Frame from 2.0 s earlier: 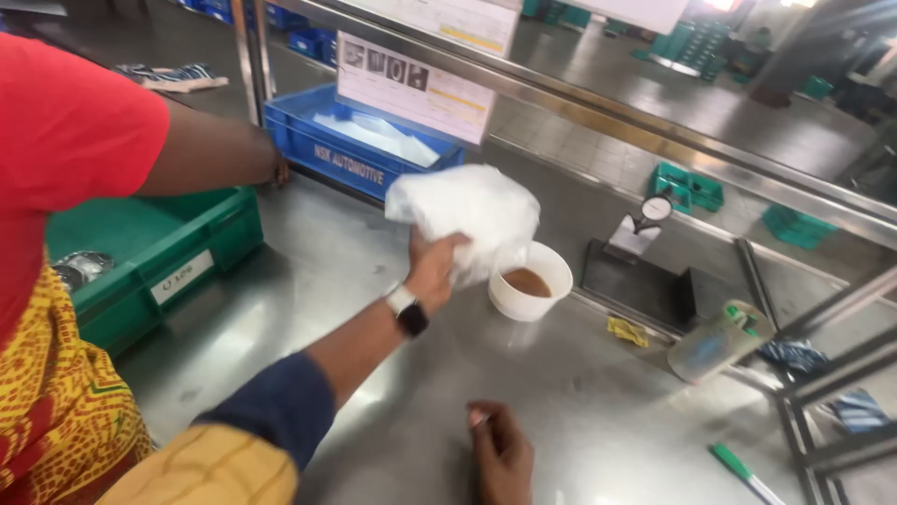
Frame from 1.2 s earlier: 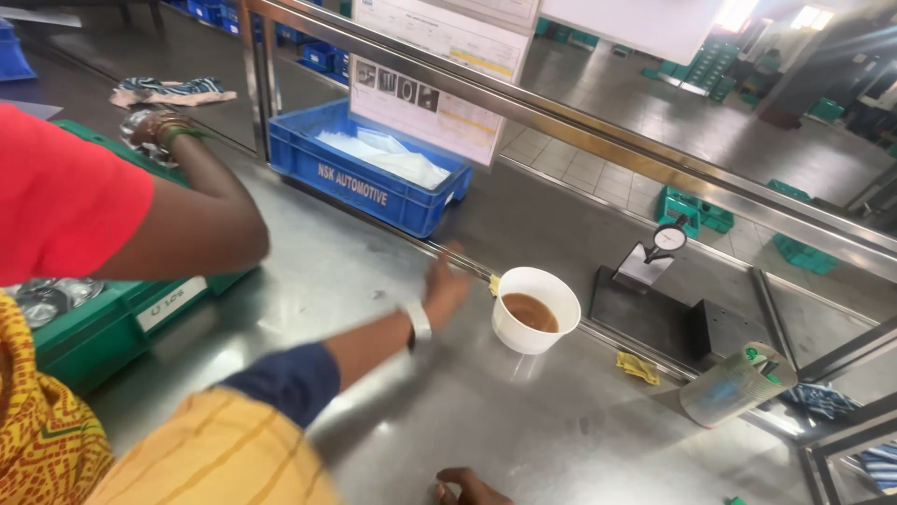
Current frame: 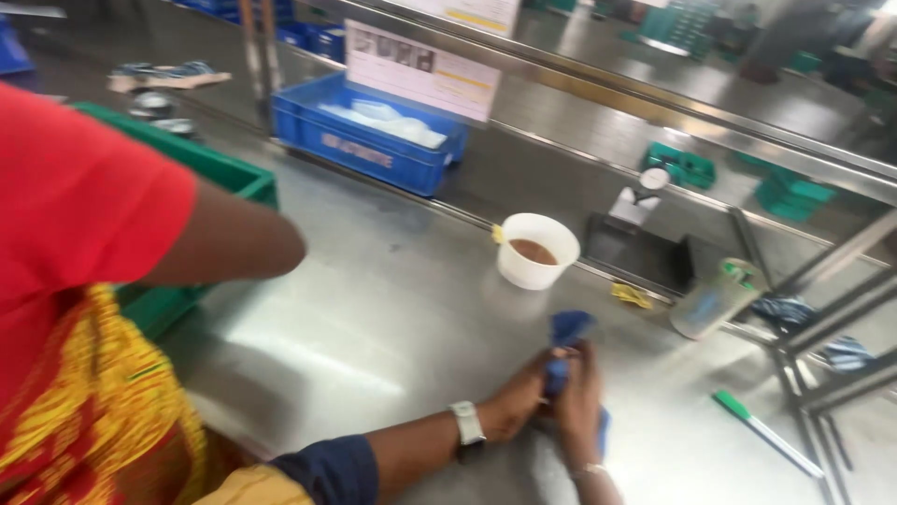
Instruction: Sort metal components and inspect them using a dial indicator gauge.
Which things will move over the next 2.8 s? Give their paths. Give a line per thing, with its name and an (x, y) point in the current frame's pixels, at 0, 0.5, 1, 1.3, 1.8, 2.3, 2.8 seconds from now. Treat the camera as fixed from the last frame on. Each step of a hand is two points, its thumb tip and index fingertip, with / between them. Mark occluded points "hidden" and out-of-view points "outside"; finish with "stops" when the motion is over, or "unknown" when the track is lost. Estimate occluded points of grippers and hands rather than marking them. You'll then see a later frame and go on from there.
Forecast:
blue cloth: (566, 358) (558, 378) (573, 394) (590, 388) (575, 375) (538, 380) (571, 410)
left hand: (558, 352)/(576, 360) (551, 406)/(543, 372) (565, 456)/(553, 400) (565, 486)/(565, 470) (542, 362)/(549, 365) (519, 342)/(556, 364) (579, 404)/(590, 368)
right hand: (571, 364)/(576, 345) (582, 368)/(579, 363) (605, 382)/(589, 370) (616, 388)/(600, 377) (594, 384)/(589, 369) (534, 357)/(534, 350) (610, 368)/(590, 400)

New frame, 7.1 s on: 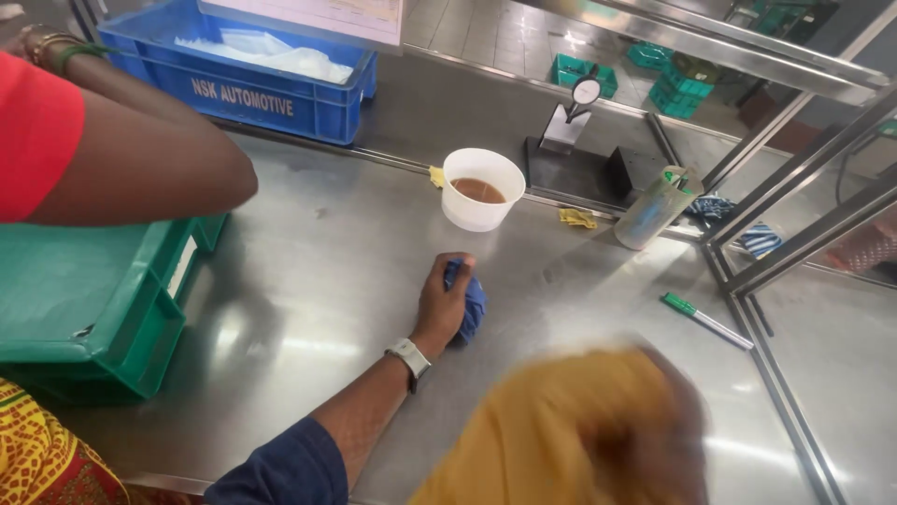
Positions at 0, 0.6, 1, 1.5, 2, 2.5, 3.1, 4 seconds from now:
blue cloth: (467, 300) (484, 292) (484, 285) (491, 313) (490, 309) (488, 305) (504, 314) (500, 308)
left hand: (473, 263)/(470, 261) (469, 274)/(484, 265) (487, 296)/(486, 275) (477, 281)/(498, 293) (481, 278)/(503, 291) (457, 271)/(488, 281) (476, 275)/(507, 292) (496, 296)/(506, 285)
right hand: (598, 440)/(556, 461) (478, 315)/(494, 281) (494, 314)/(509, 268) (478, 326)/(490, 310) (478, 328)/(499, 318) (497, 309)/(507, 276) (487, 311)/(481, 280) (503, 309)/(512, 279)

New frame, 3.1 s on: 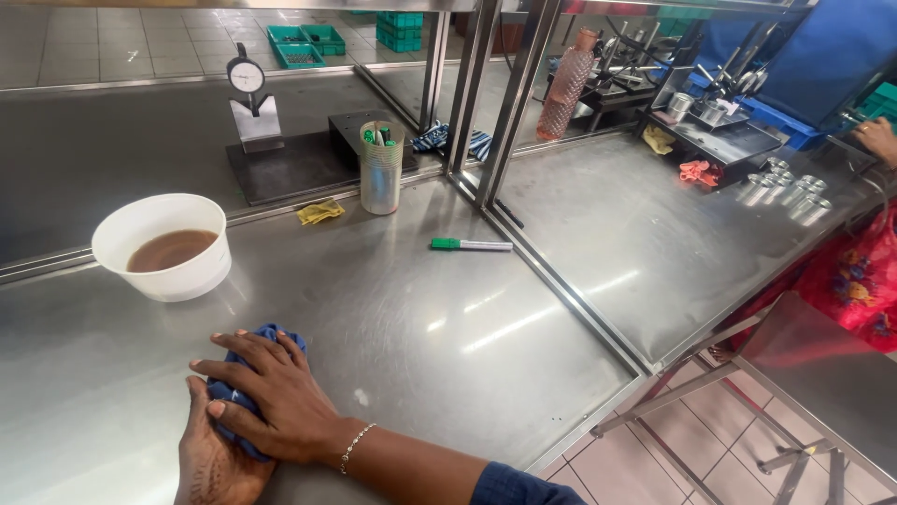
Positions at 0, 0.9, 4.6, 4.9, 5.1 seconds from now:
blue cloth: (252, 386) (262, 365) (281, 370) (286, 380) (298, 389)
left hand: (179, 372)/(252, 350) (239, 364)/(257, 334) (285, 389)/(260, 356) (306, 405)/(274, 370) (300, 403)/(270, 373)
right hand: (212, 411)/(197, 368) (268, 362)/(260, 324) unknown

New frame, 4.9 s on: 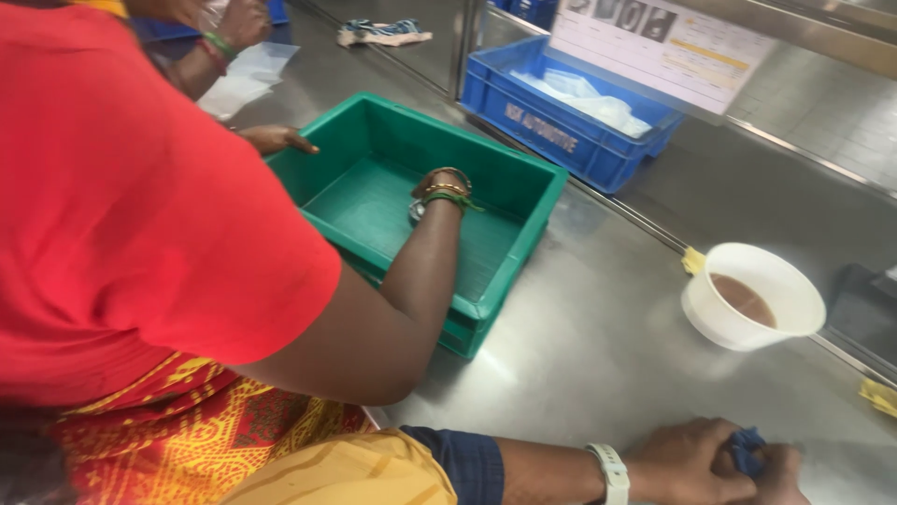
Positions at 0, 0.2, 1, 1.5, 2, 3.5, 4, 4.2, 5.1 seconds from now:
blue cloth: (746, 452) (735, 466) (760, 449) (773, 439) (762, 449) (751, 437) stops
left hand: (748, 489)/(736, 432) (746, 482)/(736, 431) (721, 424)/(732, 420) (727, 444)/(737, 428) (734, 450)/(748, 426) (712, 417)/(732, 394) (724, 420)/(736, 393) (719, 421)/(732, 392) (719, 419)/(726, 389)

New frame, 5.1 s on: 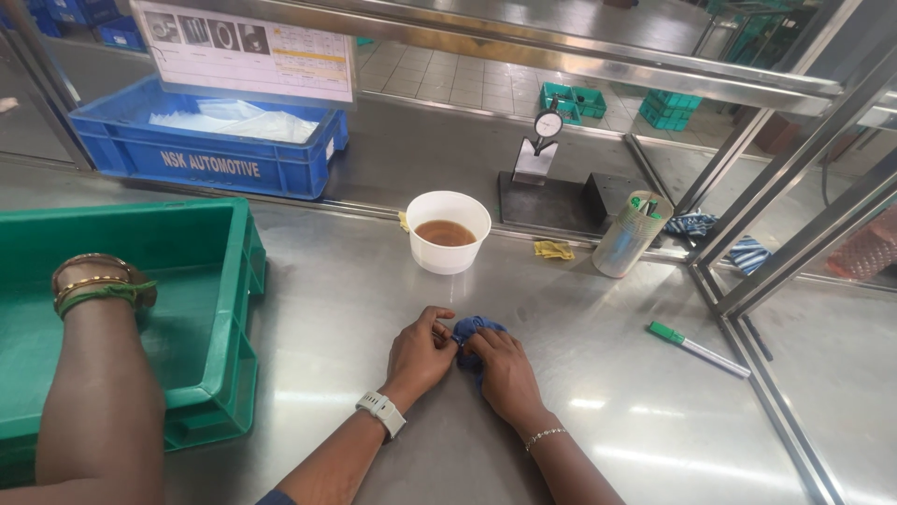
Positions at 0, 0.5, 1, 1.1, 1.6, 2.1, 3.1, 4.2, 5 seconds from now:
blue cloth: (474, 339) (472, 338) (471, 338) (471, 337) (472, 338) (472, 337) (465, 337) (517, 318) (517, 337)
left hand: (453, 341)/(449, 316) (450, 347)/(451, 322) (448, 348)/(453, 326) (448, 348)/(453, 325) (449, 348)/(454, 328) (449, 347)/(454, 328) (458, 317)/(460, 295) (480, 344)/(505, 333) (453, 315)/(486, 321)
right hand: (489, 361)/(470, 351) (488, 360)/(469, 350) (486, 361)/(468, 350) (486, 361)/(468, 350) (486, 360)/(467, 349) (487, 360)/(467, 349) (467, 335)/(476, 330) (516, 325)/(498, 335) (505, 328)/(509, 322)

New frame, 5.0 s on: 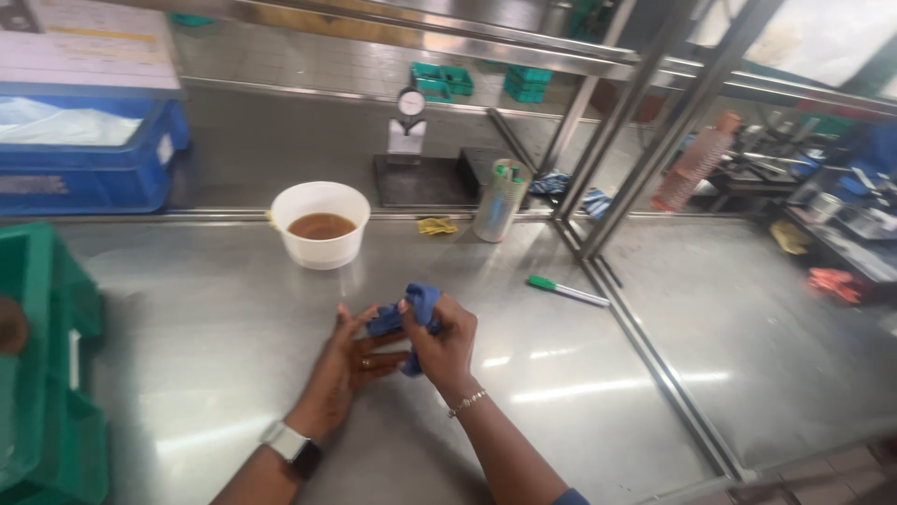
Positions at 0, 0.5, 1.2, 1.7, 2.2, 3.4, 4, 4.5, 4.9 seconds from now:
blue cloth: (412, 320) (371, 337) (362, 338) (367, 363) (378, 377) (374, 363) (384, 373) (354, 378) (344, 384)
right hand: (397, 314)/(401, 307) (362, 345)/(373, 343) (347, 360)/(358, 345) (367, 340)/(376, 327) (399, 313)/(395, 328) (407, 312)/(376, 342) (413, 311)/(389, 347) (343, 355)/(353, 345) (328, 375)/(334, 335)

